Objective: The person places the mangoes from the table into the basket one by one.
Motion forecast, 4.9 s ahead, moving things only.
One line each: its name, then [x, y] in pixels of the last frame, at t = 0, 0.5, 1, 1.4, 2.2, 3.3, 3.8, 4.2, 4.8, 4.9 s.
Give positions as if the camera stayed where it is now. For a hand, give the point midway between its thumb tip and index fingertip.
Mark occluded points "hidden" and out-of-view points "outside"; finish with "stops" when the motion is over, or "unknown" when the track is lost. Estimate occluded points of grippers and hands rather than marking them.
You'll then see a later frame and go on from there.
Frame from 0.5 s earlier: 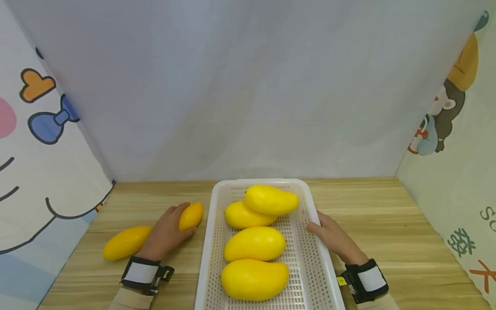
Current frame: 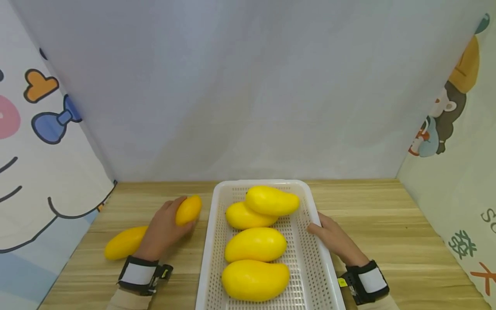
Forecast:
orange-yellow mango: [187, 212] [187, 205] [187, 204] [191, 205] [207, 220] [261, 242] [282, 254] [294, 268] [301, 285] [301, 288]
left hand: [190, 206] [190, 201] [191, 199] [195, 200] [212, 214] [261, 235] [281, 247] [291, 261] [296, 278] [297, 281]

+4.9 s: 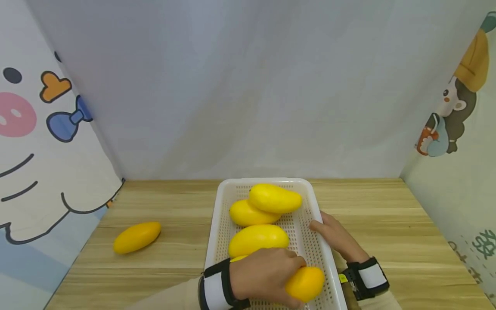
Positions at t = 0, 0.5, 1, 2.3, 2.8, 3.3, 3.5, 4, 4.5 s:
orange-yellow mango: [302, 285] [303, 295] [303, 297] [300, 297] [299, 298] [298, 298] [297, 298] [292, 297] [292, 297]
left hand: [298, 279] [300, 290] [299, 294] [297, 293] [298, 292] [298, 292] [298, 290] [305, 281] [312, 259]

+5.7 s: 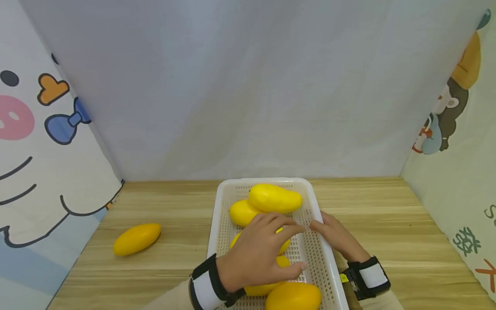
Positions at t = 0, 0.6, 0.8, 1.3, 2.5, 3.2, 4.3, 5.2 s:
left hand: [299, 242] [282, 220] [273, 213] [254, 205] [216, 195] [186, 188] [159, 199] [157, 215]

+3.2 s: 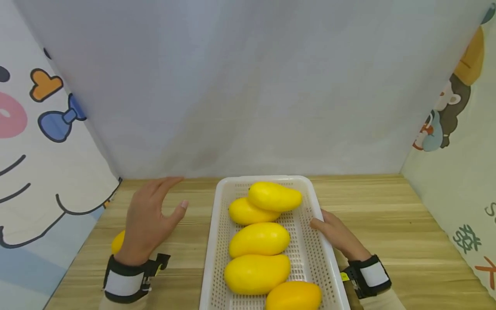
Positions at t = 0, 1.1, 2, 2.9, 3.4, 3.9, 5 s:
orange-yellow mango: [124, 240] [124, 240] [124, 240] [140, 236] [142, 236] [142, 237] [144, 226]
left hand: [185, 187] [157, 198] [155, 213] [158, 224] [156, 228] [154, 228] [156, 217]

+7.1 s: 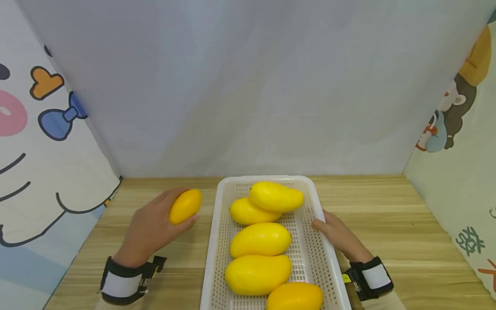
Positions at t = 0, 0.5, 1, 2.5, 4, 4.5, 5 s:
orange-yellow mango: [184, 208] [195, 209] [203, 214] [233, 231] [254, 249] [266, 252] [273, 259]
left hand: [193, 201] [202, 202] [212, 209] [242, 224] [260, 244] [272, 246] [277, 254]

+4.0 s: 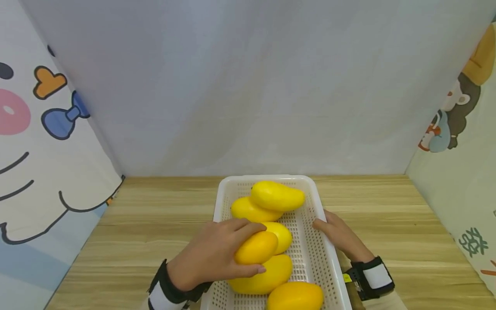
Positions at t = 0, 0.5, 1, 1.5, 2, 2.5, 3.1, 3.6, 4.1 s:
orange-yellow mango: [254, 249] [267, 251] [273, 259] [277, 266] [277, 273] [275, 281] [274, 286] [274, 290] [274, 290]
left hand: [261, 243] [273, 246] [277, 253] [281, 259] [280, 269] [279, 276] [278, 281] [278, 287] [277, 288]

